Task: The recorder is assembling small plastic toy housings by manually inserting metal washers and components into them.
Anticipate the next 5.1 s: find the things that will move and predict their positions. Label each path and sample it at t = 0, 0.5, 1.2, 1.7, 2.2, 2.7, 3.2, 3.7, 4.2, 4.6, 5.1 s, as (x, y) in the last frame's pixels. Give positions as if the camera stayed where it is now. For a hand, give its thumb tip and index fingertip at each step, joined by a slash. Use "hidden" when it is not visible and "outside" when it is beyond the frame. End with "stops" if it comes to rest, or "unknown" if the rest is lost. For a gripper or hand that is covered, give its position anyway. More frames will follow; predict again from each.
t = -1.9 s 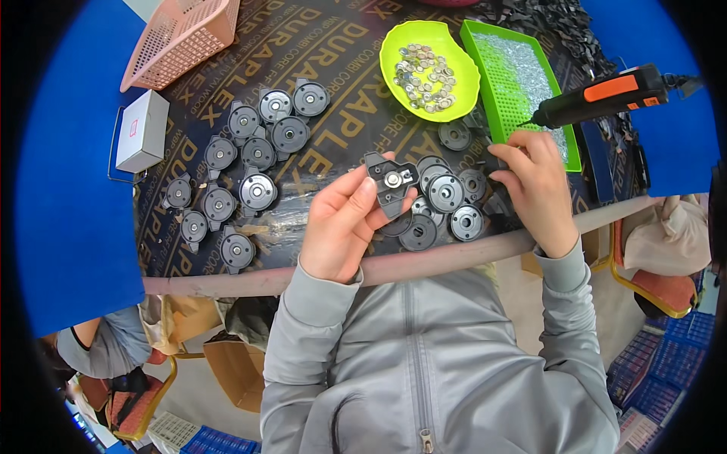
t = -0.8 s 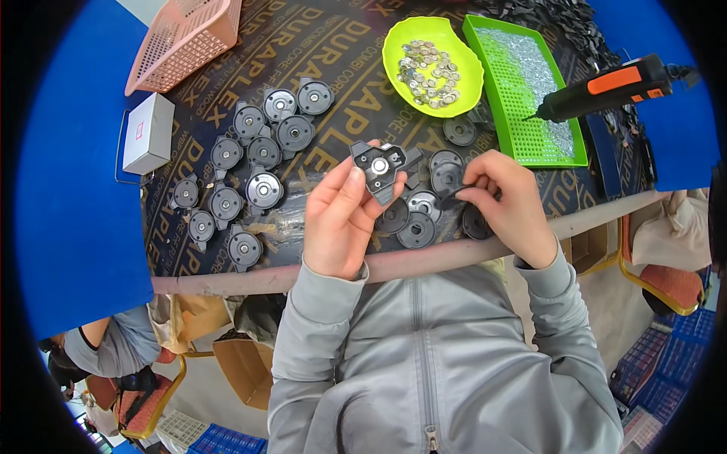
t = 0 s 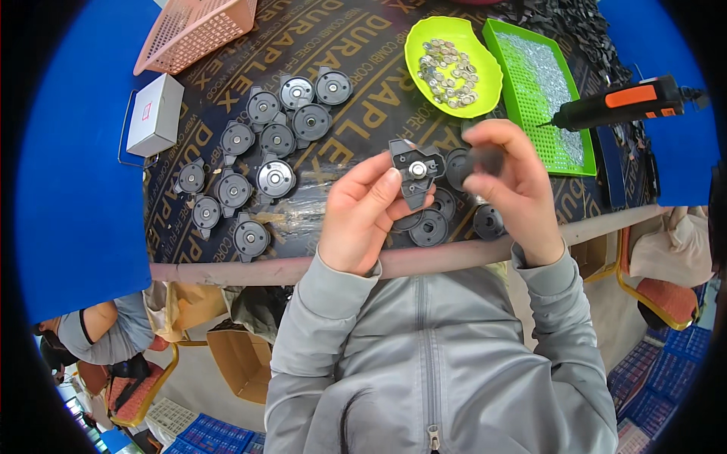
dark grey plastic housing: (415, 171) (419, 173) (418, 172) (416, 171) (322, 51) (319, 63) stops
round grey plastic cover: (486, 161) (458, 178) (433, 178) (424, 174) (322, 51) (319, 63) stops
dark grey plastic housing: (431, 161) (431, 161) (431, 161) (431, 161) (431, 161) (432, 163) (432, 164) (400, 151) (419, 174) stops
left hand: (392, 170)/(408, 149) (395, 170)/(410, 152) (397, 175)/(412, 155) (408, 181)/(407, 149) (381, 169)/(380, 166) (405, 186)/(437, 160) (424, 183)/(444, 166) (371, 145)/(388, 129) (400, 174)/(405, 154) (398, 176)/(407, 158) (403, 179)/(410, 161)
right hand: (468, 187)/(474, 131) (467, 174)/(458, 151) (433, 159)/(434, 151) (427, 170)/(419, 149) (317, 51)/(314, 34) (472, 106)/(463, 93) (464, 81)/(460, 74) (455, 80)/(459, 76) (449, 162)/(445, 153) (446, 193)/(438, 177) (451, 193)/(440, 175)

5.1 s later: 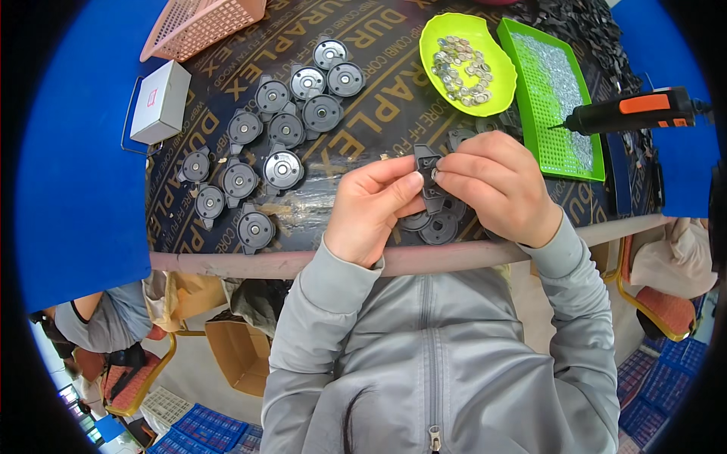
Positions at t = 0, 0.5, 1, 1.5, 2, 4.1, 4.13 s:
dark grey plastic housing: (431, 177) (410, 154) (424, 164) (424, 161) (426, 157) (333, 151) (333, 151)
round grey plastic cover: hidden (463, 145) (475, 141) (439, 154) (431, 155) (333, 151) (333, 151)
small metal washer: (435, 175) (412, 151) (425, 162) hidden hidden hidden hidden
left hand: (414, 176)/(421, 158) (385, 156)/(396, 138) (396, 162)/(407, 145) (405, 162)/(413, 141) (412, 163)/(413, 142) (480, 207)/(469, 147) (478, 203)/(465, 145)
right hand: (462, 193)/(452, 174) (478, 146)/(474, 129) (493, 156)/(488, 137) (468, 179)/(449, 164) (457, 189)/(438, 170) (495, 163)/(496, 158) (494, 165)/(496, 159)

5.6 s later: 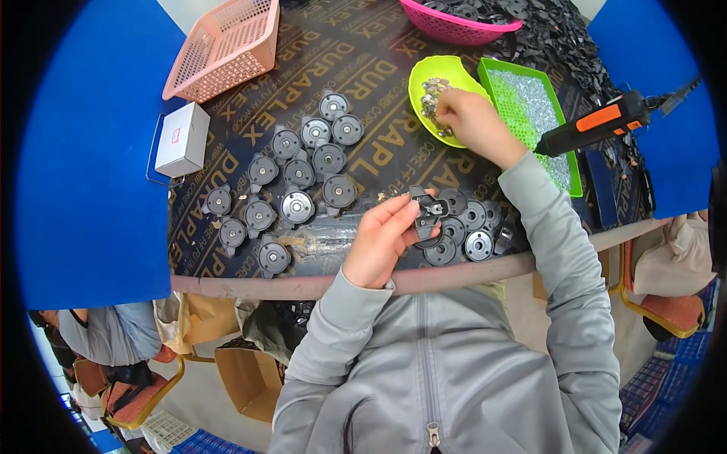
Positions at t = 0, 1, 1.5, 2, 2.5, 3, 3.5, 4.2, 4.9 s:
dark grey plastic housing: (427, 212) (427, 214) (414, 201) (414, 199) (425, 205) (428, 209) (429, 212) (396, 165) (360, 161)
round grey plastic cover: (452, 202) (452, 202) (452, 202) (456, 199) (446, 215) (436, 210) (436, 215) (396, 164) (360, 161)
small metal washer: hidden (434, 212) (416, 199) (415, 196) (428, 204) hidden hidden hidden hidden
left hand: (414, 204)/(431, 195) (417, 211)/(435, 198) (397, 201)/(414, 185) (396, 198)/(410, 180) (408, 209)/(418, 191) (416, 211)/(423, 193) (426, 223)/(427, 197) (410, 247)/(421, 226) (387, 242)/(390, 223)
right hand: (444, 117)/(447, 114) (451, 226)/(444, 212) (492, 170)/(478, 157) (467, 204)/(465, 189) (463, 208)/(466, 196) (444, 198)/(452, 197) (442, 201)/(454, 201) (398, 164)/(399, 156) (492, 202)/(487, 189)

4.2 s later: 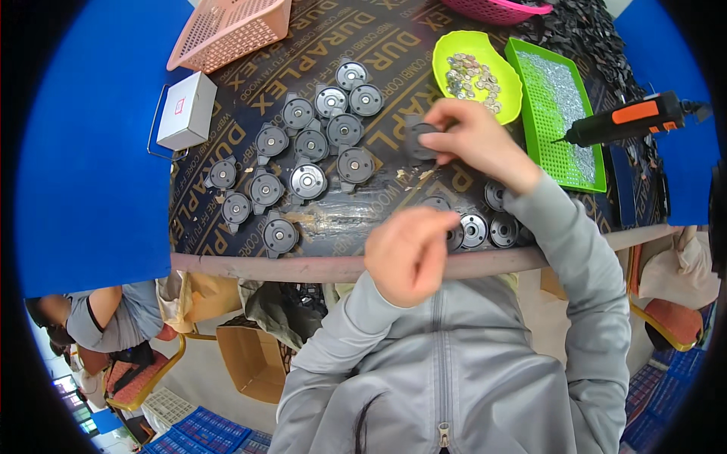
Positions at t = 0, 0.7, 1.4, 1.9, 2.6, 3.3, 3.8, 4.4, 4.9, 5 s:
dark grey plastic housing: (423, 141) (383, 134) stops
round grey plastic cover: (423, 141) (383, 134) stops
dark grey plastic housing: hidden hidden hidden (494, 250) (473, 202) (472, 200) (473, 200) (475, 207) (463, 192) (464, 193)
small metal washer: hidden hidden hidden hidden hidden hidden (485, 195) (481, 204) (466, 189) (466, 191)
left hand: (434, 231)/(450, 210) (410, 224)/(413, 204) (505, 237)/(512, 183) (495, 245)/(508, 231) (457, 204)/(462, 172) (457, 203)/(458, 177) (457, 203)/(459, 181) (459, 208)/(464, 184) (442, 194)/(451, 174) (442, 196)/(451, 176)
right hand: (424, 140)/(425, 132) (524, 190)/(520, 175) (524, 233)/(530, 204) (503, 265)/(508, 259) (482, 99)/(483, 94) (485, 99)/(485, 95) (501, 208)/(498, 193) (501, 225)/(492, 204) (516, 211)/(505, 183) (515, 213)/(507, 189)

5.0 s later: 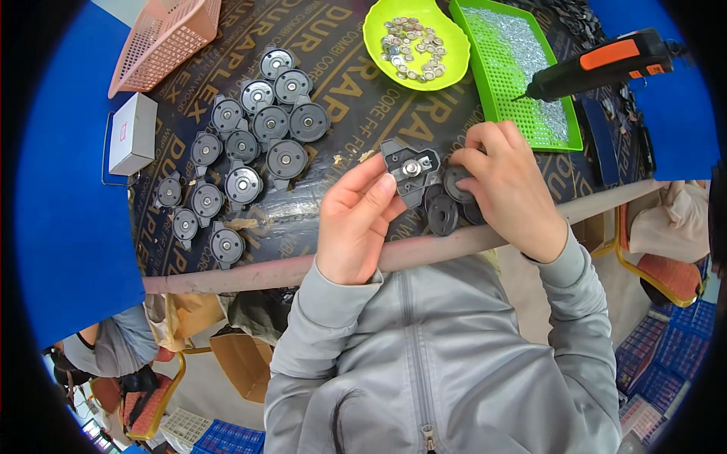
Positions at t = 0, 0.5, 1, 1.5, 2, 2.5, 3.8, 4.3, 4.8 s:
dark grey plastic housing: (410, 170) (414, 173) (414, 175) (412, 174) (417, 183) (295, 234) (285, 214) stops
round grey plastic cover: (460, 183) (470, 211) (433, 173) (435, 174) (422, 186) (295, 234) (285, 214) stops
round grey plastic cover: hidden hidden hidden hidden hidden (437, 217) (437, 217) (430, 219) (415, 216)
few dark grey plastic housings: hidden hidden hidden hidden hidden hidden (532, 184) (446, 130) (446, 130)
left hand: (382, 178)/(392, 153) (391, 181)/(397, 152) (404, 188)/(405, 152) (399, 186)/(399, 154) (414, 198)/(411, 162) (285, 239)/(264, 206) (429, 226)/(427, 181) (405, 222)/(403, 193) (390, 206)/(397, 195)
right hand: (475, 184)/(461, 159) (497, 212)/(500, 215) (445, 160)/(448, 150) (447, 159)/(460, 155) (427, 177)/(441, 153) (556, 161)/(559, 156) (523, 214)/(539, 151) (516, 159)/(526, 156) (609, 83)/(621, 79)

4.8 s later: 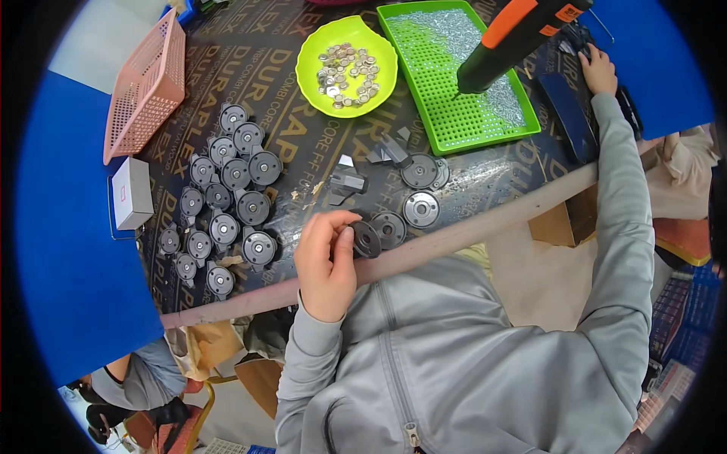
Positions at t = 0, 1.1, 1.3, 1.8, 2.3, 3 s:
handful of dark plastic housings: (577, 43) (579, 50) (565, 51) (549, 163) (444, 187) (436, 195)
left hand: (348, 230)/(353, 220) (345, 235)/(352, 226) (351, 232)/(357, 224) (352, 235)/(361, 226) (354, 233)/(358, 220) outside
right hand: (580, 53)/(591, 46) (582, 49)/(589, 57) (558, 58)/(575, 61) (546, 172)/(551, 144) (478, 171)/(470, 135) (506, 205)/(486, 190)

